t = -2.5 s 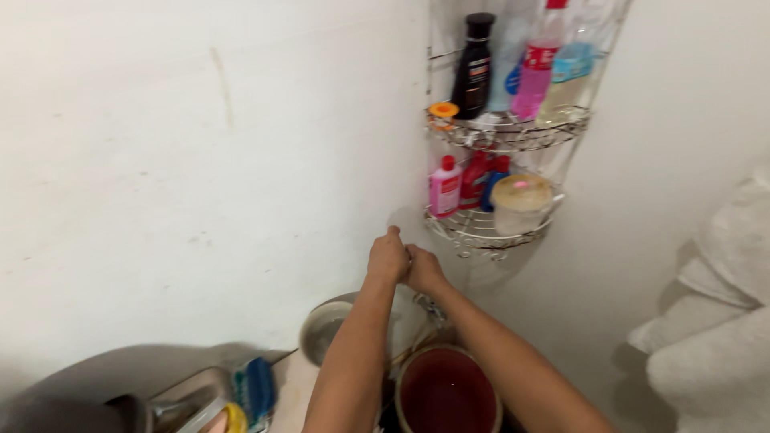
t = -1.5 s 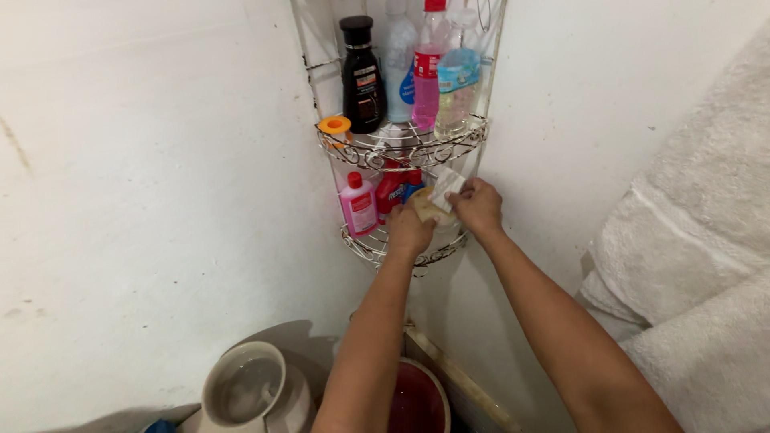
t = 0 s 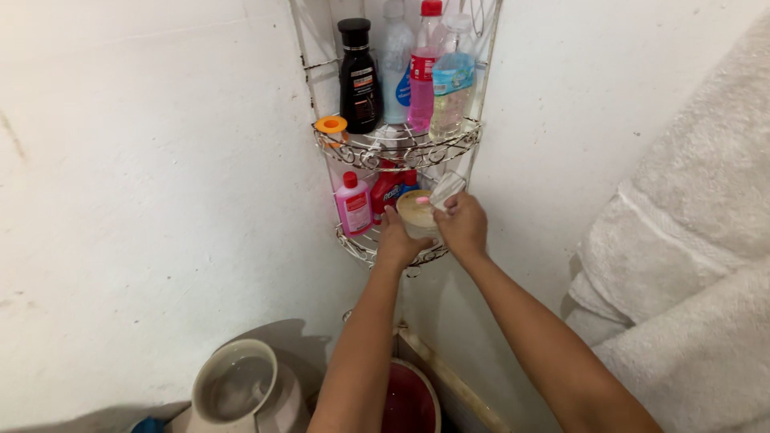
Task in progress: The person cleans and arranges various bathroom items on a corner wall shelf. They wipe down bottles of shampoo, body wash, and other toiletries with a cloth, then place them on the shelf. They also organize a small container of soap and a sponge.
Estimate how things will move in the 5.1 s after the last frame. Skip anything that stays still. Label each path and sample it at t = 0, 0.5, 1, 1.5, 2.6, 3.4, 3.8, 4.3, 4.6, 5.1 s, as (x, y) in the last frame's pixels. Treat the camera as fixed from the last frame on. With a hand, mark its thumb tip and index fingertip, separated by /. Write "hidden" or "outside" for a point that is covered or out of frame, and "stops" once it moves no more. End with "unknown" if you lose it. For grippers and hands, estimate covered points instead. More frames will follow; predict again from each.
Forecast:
yellow soap box with clear lid and pink soap: outside outside outside outside outside outside outside (160, 415) (205, 376) (288, 317)
left hand: (433, 244)/(384, 207) (365, 281)/(331, 255) (266, 340)/(236, 322) (183, 394)/(157, 384) outside outside outside/(136, 429) (154, 391)/(149, 377) (184, 361)/(152, 337) (245, 298)/(257, 306)
right hand: (435, 211)/(449, 207) (353, 270)/(359, 258) (268, 327)/(276, 311) (190, 382)/(200, 361) outside outside outside (171, 411)/(183, 386) (212, 373)/(215, 356) (303, 312)/(304, 301)

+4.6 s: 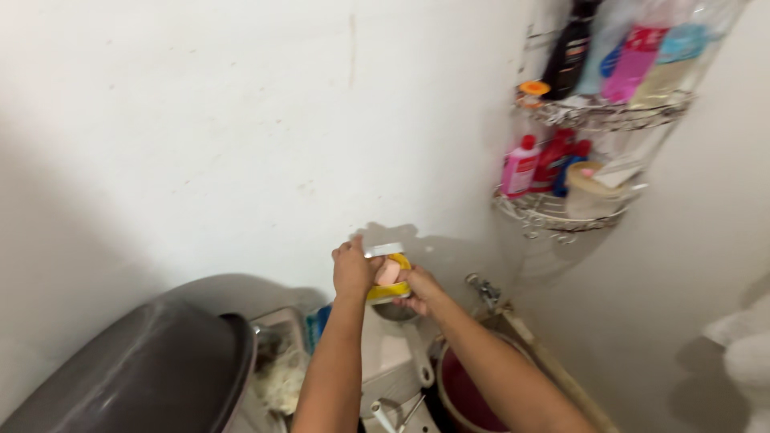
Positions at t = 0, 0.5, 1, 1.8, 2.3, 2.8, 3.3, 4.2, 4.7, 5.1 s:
yellow soap box with clear lid and pink soap: (387, 278) (471, 245) (533, 234) (548, 215) (524, 209) (512, 206) (507, 202) (509, 192) (547, 183) (557, 184)
pink isopropyl alcohol bottle with red cap: (520, 168) (520, 168) (520, 168) (520, 168) (520, 168) (510, 170) (511, 173) (538, 162) (599, 115) (633, 69)
left hand: (384, 259)/(361, 236) (442, 220)/(438, 233) (499, 213)/(494, 233) (521, 207)/(490, 204) (497, 203)/(469, 200) (487, 200)/(463, 197) (482, 199)/(457, 197) (479, 186)/(463, 180) (512, 174)/(499, 168) (520, 174)/(504, 168)
right hand: (395, 276)/(393, 266) (482, 243)/(477, 237) (548, 220)/(538, 224) (560, 196)/(551, 213) (527, 173)/(536, 165) (518, 163)/(516, 140) (500, 170)/(521, 149) (531, 169)/(543, 141) (593, 112)/(605, 85) (636, 52)/(646, 39)

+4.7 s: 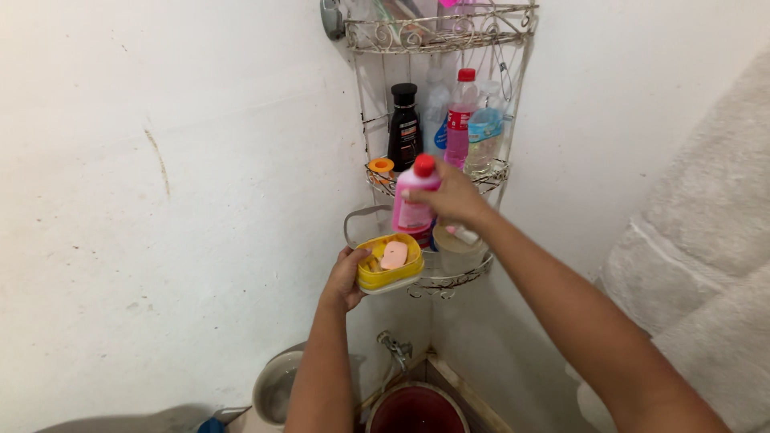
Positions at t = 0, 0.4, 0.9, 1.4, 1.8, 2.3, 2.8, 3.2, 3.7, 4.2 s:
yellow soap box with clear lid and pink soap: (389, 262) (400, 260) (402, 263) (399, 265) (399, 266) (403, 265) (404, 266) (403, 266) (402, 269) (399, 272)
pink isopropyl alcohol bottle with red cap: (416, 197) (430, 159) (435, 143) (424, 143) (419, 145) (422, 141) stops
left hand: (368, 251)/(363, 243) (378, 249)/(369, 241) (381, 252)/(375, 246) (379, 254)/(370, 250) (379, 257)/(371, 249) (384, 255)/(374, 250) (384, 257)/(375, 253) (384, 257)/(372, 254) (385, 261)/(367, 257) (382, 265)/(378, 257)
right hand: (408, 197)/(417, 170) (424, 147)/(436, 132) (419, 137)/(435, 117) (402, 141)/(429, 112) (409, 175)/(442, 114) (404, 166)/(417, 108) (400, 171)/(405, 111) (404, 174)/(403, 115) (410, 164)/(411, 137) (405, 245)/(399, 237)

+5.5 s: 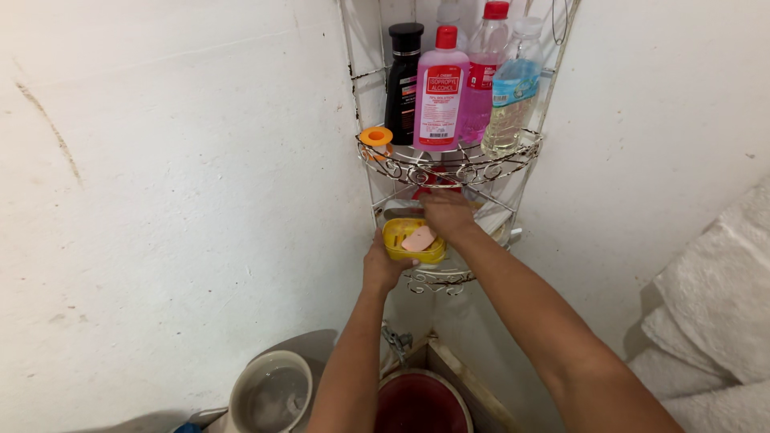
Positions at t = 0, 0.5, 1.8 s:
left hand: (416, 263)/(378, 229) (409, 262)/(376, 224) (393, 253)/(380, 226)
right hand: (431, 214)/(427, 207) (430, 226)/(429, 211) (415, 232)/(426, 217)

